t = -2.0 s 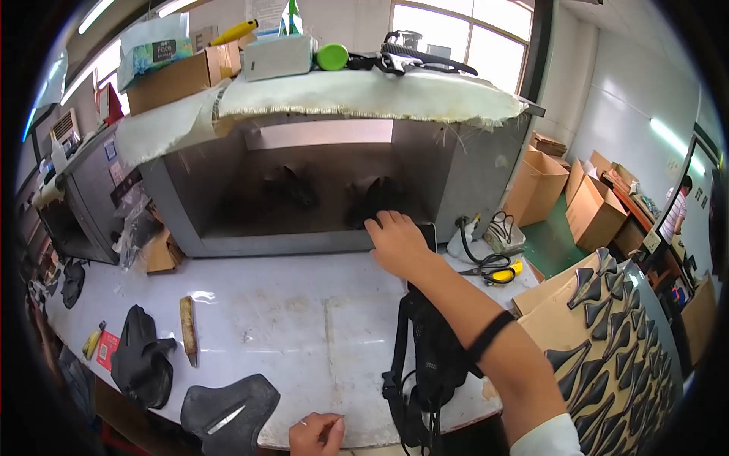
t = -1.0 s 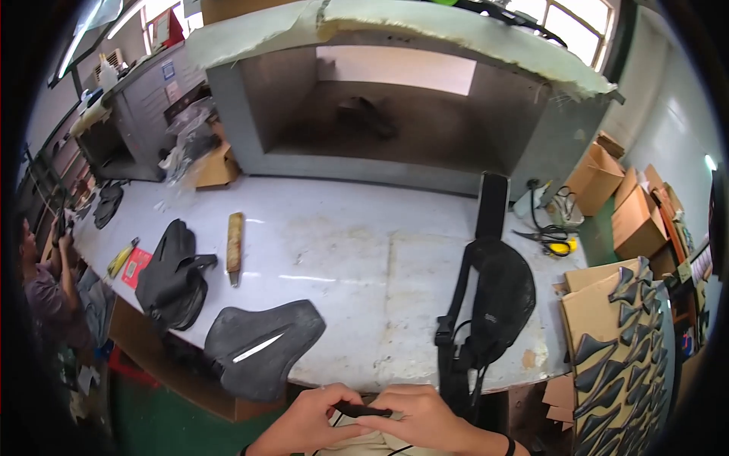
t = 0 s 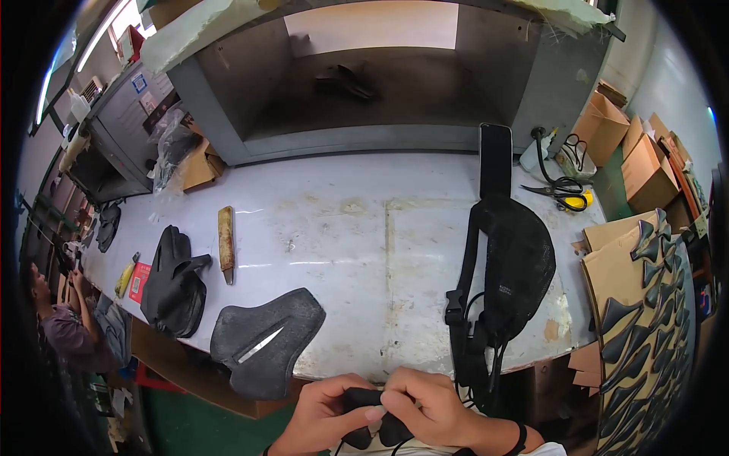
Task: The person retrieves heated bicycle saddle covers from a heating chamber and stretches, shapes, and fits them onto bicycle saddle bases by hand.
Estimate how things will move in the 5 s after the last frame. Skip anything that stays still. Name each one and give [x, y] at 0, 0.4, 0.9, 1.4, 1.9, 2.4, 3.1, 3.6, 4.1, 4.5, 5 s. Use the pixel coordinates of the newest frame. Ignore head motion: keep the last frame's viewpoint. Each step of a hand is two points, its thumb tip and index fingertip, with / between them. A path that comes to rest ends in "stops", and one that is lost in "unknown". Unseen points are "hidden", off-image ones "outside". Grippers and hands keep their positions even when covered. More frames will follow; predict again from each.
black covered bicycle saddle: [371, 415] [384, 415] [382, 415] [363, 413] [344, 412] [342, 411] [348, 441] [329, 445] [351, 434] [297, 425] [305, 425]
left hand: [381, 408]/[379, 396] [378, 408]/[379, 402] [364, 384]/[372, 378] [354, 372]/[356, 364] [337, 357]/[340, 352] [341, 350]/[348, 343] [333, 373]/[348, 379] [353, 377]/[356, 388] [359, 385]/[359, 403] [344, 399]/[347, 409] [294, 365]/[312, 374]
right hand: [386, 396]/[392, 400] [389, 390]/[391, 396] [381, 386]/[396, 397] [372, 413]/[369, 410] [387, 441]/[393, 438] [391, 425]/[388, 434] [375, 395]/[367, 377] [388, 382]/[372, 374] [398, 367]/[386, 361] [390, 410]/[396, 364] [372, 423]/[342, 392]

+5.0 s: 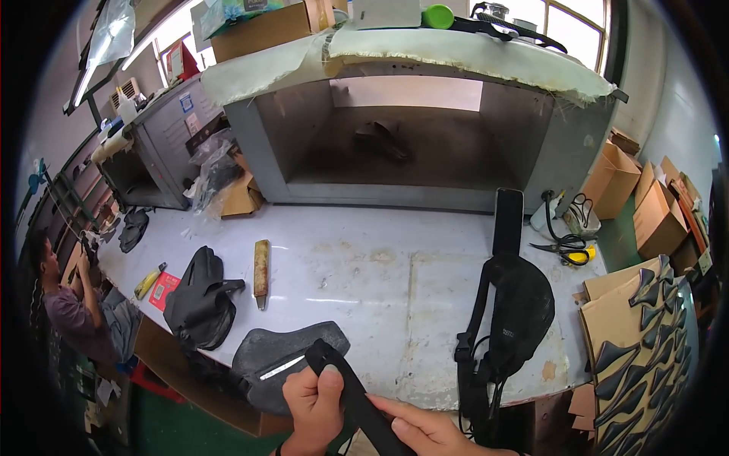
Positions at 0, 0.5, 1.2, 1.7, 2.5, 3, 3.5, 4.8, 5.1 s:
black covered bicycle saddle: [360, 405] [388, 386] [363, 406] [363, 430] [367, 426] [364, 426] [371, 410] [327, 378] [402, 414]
left hand: [338, 373]/[347, 384] [421, 445]/[429, 442] [416, 414]/[417, 412] [421, 422]/[421, 422] [407, 413]/[407, 411] [388, 392]/[389, 390] [381, 385]/[383, 381] [274, 391]/[281, 393] [385, 414]/[371, 410]
right hand: [398, 420]/[374, 397] [420, 403]/[400, 385] [411, 412]/[418, 386] [415, 418]/[427, 430] [411, 412]/[413, 421] [410, 401]/[409, 419] [422, 400]/[419, 420] [378, 448]/[382, 414] [386, 432]/[396, 388]

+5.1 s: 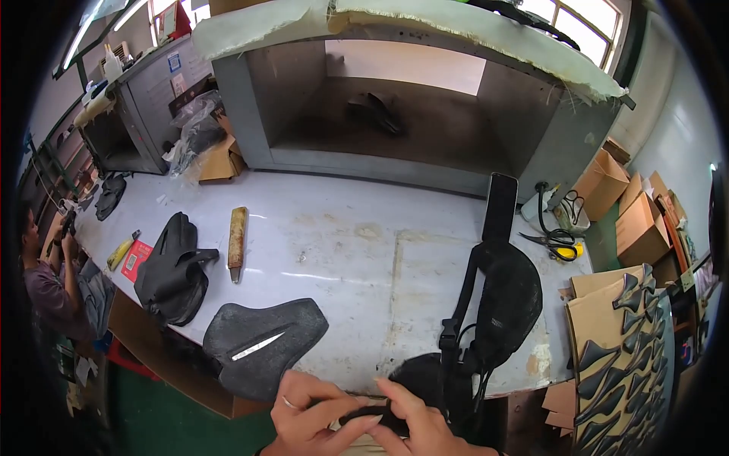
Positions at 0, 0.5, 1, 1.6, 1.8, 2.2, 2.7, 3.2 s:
black covered bicycle saddle: [393, 410] [383, 412] [372, 426] [381, 419] [393, 410] [412, 386] [426, 371] [437, 382]
left hand: [374, 411]/[358, 405] [360, 386]/[359, 401] [357, 401]/[364, 412] [365, 391]/[368, 405] [372, 401]/[371, 412] [391, 382]/[389, 395] [436, 402]/[421, 386] [383, 383]/[386, 393]
right hand: [374, 428]/[387, 382] [379, 422]/[383, 384] [381, 416]/[382, 371] [390, 417]/[397, 352] [397, 408]/[414, 343] [426, 375]/[445, 326] [446, 347]/[448, 319] [493, 335]/[445, 333]

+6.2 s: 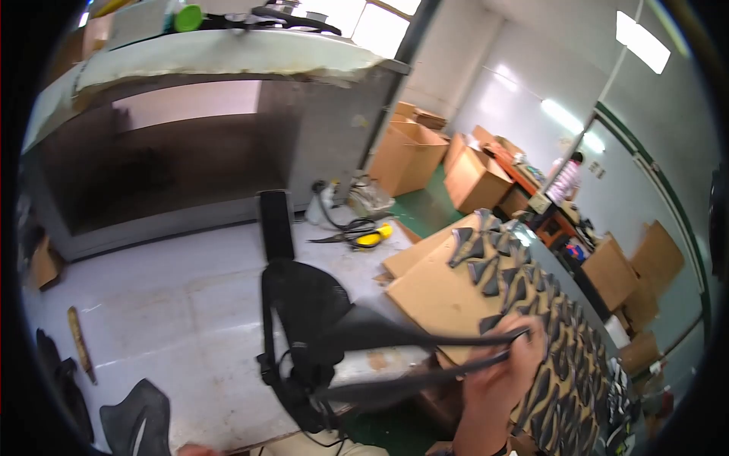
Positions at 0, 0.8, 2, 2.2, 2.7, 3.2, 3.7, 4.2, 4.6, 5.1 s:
black slotted saddle base: hidden [168, 404] [212, 420] [209, 418] [201, 415] [218, 424] [224, 422] [224, 417] [209, 412] [226, 409]
black waist bag: [310, 313] [310, 313] [310, 313] [310, 313] [315, 303] [317, 295] [327, 283] stops

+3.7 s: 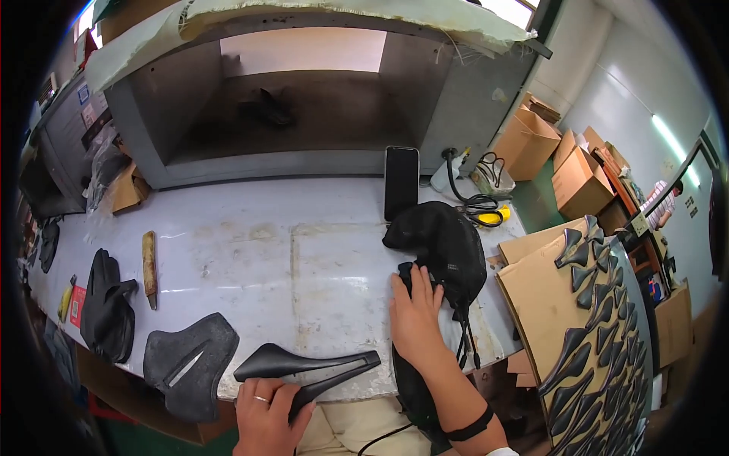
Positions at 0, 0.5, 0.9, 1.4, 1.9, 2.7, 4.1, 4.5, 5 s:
black slotted saddle base: [296, 375] [298, 371] [287, 364] [302, 361] stops
black saddle cover with grey backing: [189, 365] [189, 365] [189, 365] [189, 365] [189, 365] [189, 365] [341, 438] [311, 404] [314, 380]
left hand: [307, 406]/[298, 389] [237, 376]/[228, 368] [216, 358]/[213, 355] [209, 355]/[206, 354] [212, 354]/[204, 353] [209, 361]/[203, 361] outside/[271, 437] [271, 401]/[272, 384] [286, 382]/[276, 337]
right hand: [399, 304]/[398, 278] [375, 374]/[375, 353] [274, 410]/[270, 391] [242, 391]/[235, 374] [237, 390]/[231, 372] [228, 387]/[220, 367] [331, 453]/[340, 433] [402, 402]/[411, 394] [388, 364]/[396, 366]

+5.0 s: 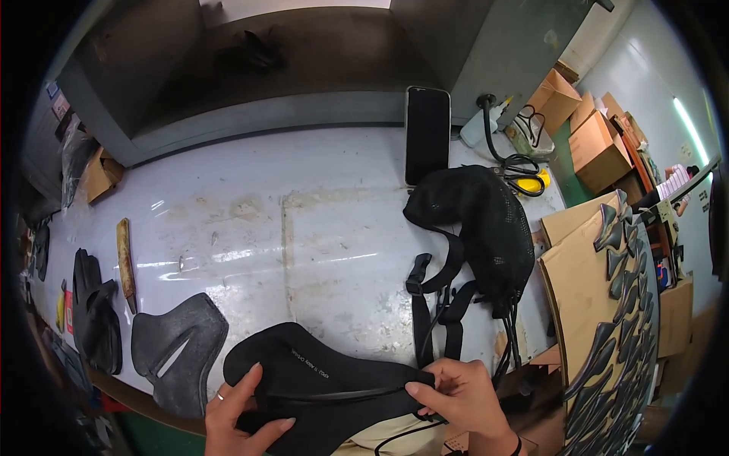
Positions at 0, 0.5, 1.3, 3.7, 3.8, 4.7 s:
black slotted saddle base: [330, 397] [321, 396] [306, 394] hidden outside outside
black saddle cover with grey backing: [319, 390] [314, 394] [310, 388] hidden outside [318, 447]
left hand: [283, 417]/[264, 368] [281, 421]/[257, 370] [260, 402]/[212, 359] unknown
right hand: [411, 387]/[419, 388] [408, 387]/[419, 387] [389, 386]/[406, 379] unknown

